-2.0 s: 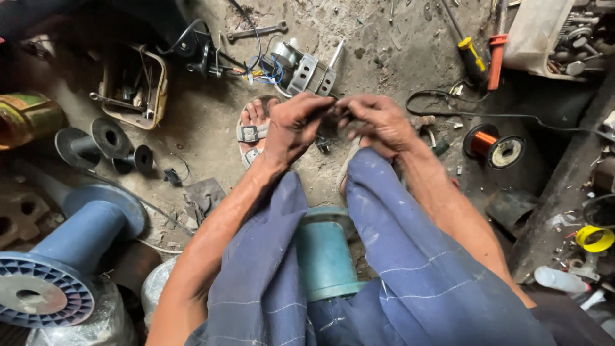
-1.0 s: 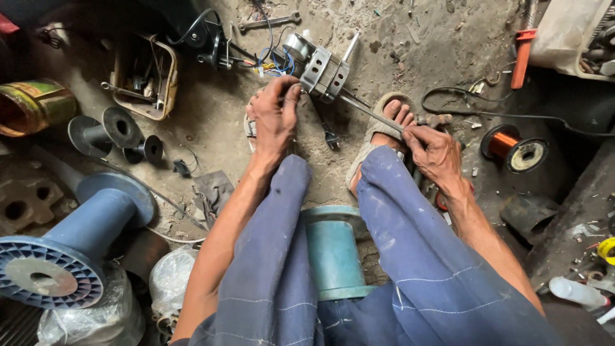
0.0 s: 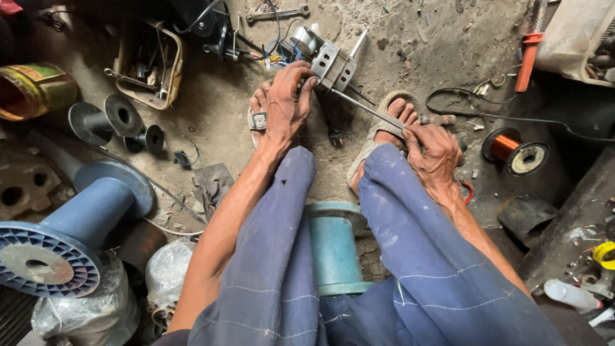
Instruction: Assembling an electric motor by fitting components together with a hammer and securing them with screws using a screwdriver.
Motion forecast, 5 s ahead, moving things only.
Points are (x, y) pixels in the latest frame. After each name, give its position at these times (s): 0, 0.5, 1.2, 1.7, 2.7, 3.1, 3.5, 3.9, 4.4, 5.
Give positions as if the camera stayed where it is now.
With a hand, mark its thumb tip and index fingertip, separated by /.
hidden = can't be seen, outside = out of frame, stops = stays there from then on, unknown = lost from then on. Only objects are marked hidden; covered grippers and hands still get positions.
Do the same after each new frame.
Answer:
right hand: (406, 131)/(408, 133) (403, 141)/(405, 140) (403, 139)/(403, 138) (404, 138)/(405, 137) (404, 138)/(405, 135) (400, 135)/(404, 141) (398, 135)/(402, 140) (392, 138)/(402, 139) (386, 139)/(398, 135) (379, 130)/(386, 132)

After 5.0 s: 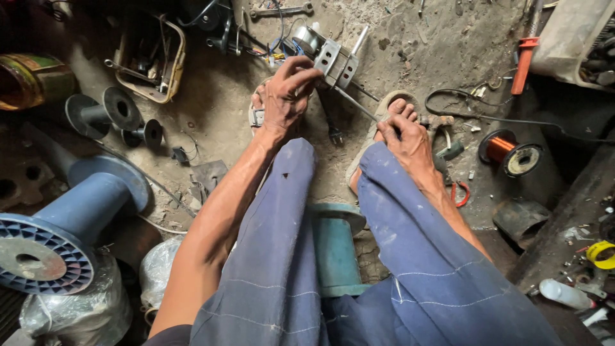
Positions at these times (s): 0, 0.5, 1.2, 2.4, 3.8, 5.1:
yellow and black screwdriver: (400, 135) (403, 133) (416, 136) (408, 131) (419, 132) (462, 133)
left hand: (319, 79)/(321, 68) (309, 79)/(324, 71) (309, 79)/(324, 76) (340, 84)/(347, 54) (349, 34)/(339, 56) (341, 46)/(338, 20)
right hand: (378, 127)/(385, 129) (378, 121)/(383, 126) (372, 109)/(378, 119) (409, 147)/(423, 116) (418, 137)/(422, 136) (453, 142)/(467, 129)

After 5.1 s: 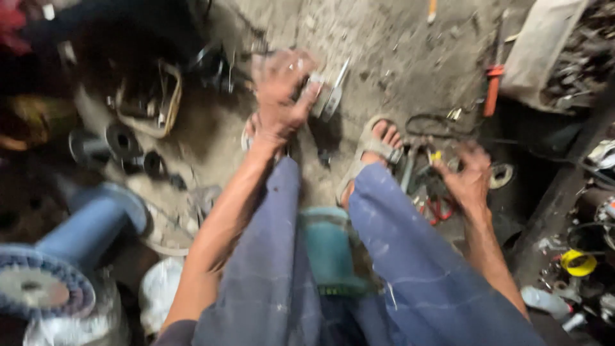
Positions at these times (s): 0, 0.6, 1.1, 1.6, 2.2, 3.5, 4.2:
silver electric motor: (315, 91) (300, 97) (298, 102) (276, 111) (287, 113) (285, 111) (283, 107)
black power cord with plug: (324, 157) (324, 157) (289, 176) (264, 187) (256, 193) stops
left hand: (318, 88)/(315, 65) (262, 211)/(257, 212) (292, 175)/(291, 170) (263, 177)/(268, 174) (255, 129)/(271, 98) (275, 132)/(245, 113) (273, 131)/(243, 111)
right hand: (429, 163)/(441, 151) (303, 128)/(323, 85) (310, 82)/(321, 100) (288, 91)/(309, 102) (330, 99)/(335, 114) (336, 97)/(344, 117) (341, 94)/(344, 116)

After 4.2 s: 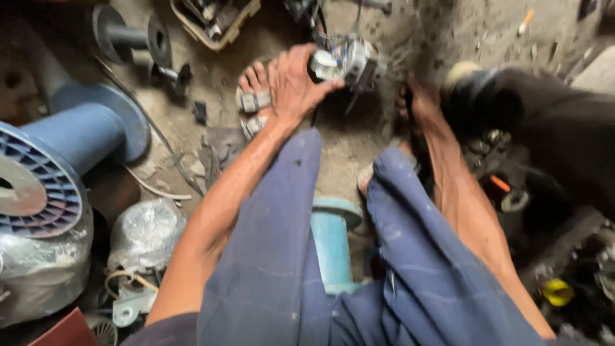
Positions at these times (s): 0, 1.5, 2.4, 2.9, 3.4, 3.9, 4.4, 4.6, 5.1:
silver electric motor: (352, 63) (355, 64) (359, 61) (360, 56) (364, 58) stops
left hand: (344, 82)/(314, 50) (315, 25)/(319, 38) (325, 18)/(338, 23) (358, 83)/(384, 47) (355, 67)/(382, 42) (345, 76)/(381, 38) (358, 76)/(377, 33) (361, 74)/(375, 34) (347, 70)/(378, 39)
right hand: (410, 72)/(404, 96) (402, 75)/(401, 97) (404, 75)/(403, 94) (403, 75)/(401, 90) (429, 73)/(432, 70) (474, 57)/(476, 56) (383, 89)/(381, 87) (380, 87)/(382, 84) (374, 123)/(377, 106)

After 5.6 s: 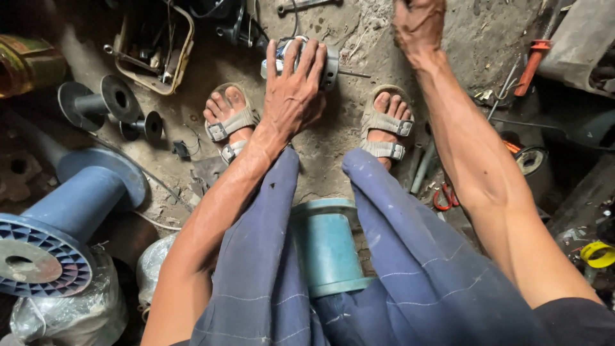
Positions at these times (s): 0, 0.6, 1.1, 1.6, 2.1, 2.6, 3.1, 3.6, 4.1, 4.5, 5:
silver electric motor: (313, 65) (300, 66) (303, 64) stops
yellow and black screwdriver: (488, 119) (488, 119) (488, 119) (483, 184) (439, 136) (423, 118) (424, 118) (418, 116) (411, 106) (432, 112) (426, 112)
small metal nut: hidden hidden hidden (280, 95) (292, 96) (299, 88) (304, 89) (301, 88) (302, 88) hidden hidden
left hand: (317, 83)/(321, 45) (345, 53)/(349, 32) (348, 93)/(359, 85) (279, 97)/(280, 90) (290, 97)/(291, 93) (299, 89)/(295, 87) (301, 88)/(301, 90) (299, 92)/(298, 87) (299, 88)/(301, 89) stops
right hand: outside/(403, 18) (377, 15)/(383, 20) (401, 114)/(405, 97) (479, 199)/(488, 193) (444, 148)/(450, 130) (427, 127)/(429, 110) (426, 126)/(428, 109) (418, 128)/(423, 109) (393, 109)/(402, 108) (380, 107)/(389, 109) (368, 102)/(378, 103)

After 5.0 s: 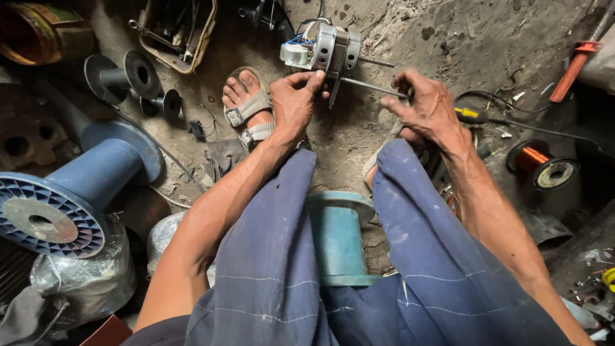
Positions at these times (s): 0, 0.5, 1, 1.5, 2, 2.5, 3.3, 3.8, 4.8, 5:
silver electric motor: (329, 50) (329, 50) (329, 52) (328, 50) (329, 49) (328, 51) (329, 52) (339, 35) (335, 37) (333, 39)
yellow and black screwdriver: (450, 110) (440, 101) (433, 105) (432, 95) (428, 112) (428, 115) (432, 114) (437, 93) (459, 76) (463, 76)
left hand: (324, 74)/(324, 74) (323, 74)/(323, 76) (323, 73)/(323, 76) (323, 74)/(323, 76) (323, 74)/(323, 76) (323, 76)/(323, 78) (324, 74)/(324, 76) (354, 57)/(350, 31) outside/(340, 16) outside/(334, 17)
right hand: (390, 95)/(400, 96) (379, 94)/(387, 91) (374, 88)/(377, 95) (362, 83)/(367, 85) (360, 87)/(361, 95) (352, 86)/(356, 90) (463, 114)/(468, 114) (458, 115)/(469, 99) (476, 101)/(482, 83) (464, 98)/(480, 79)

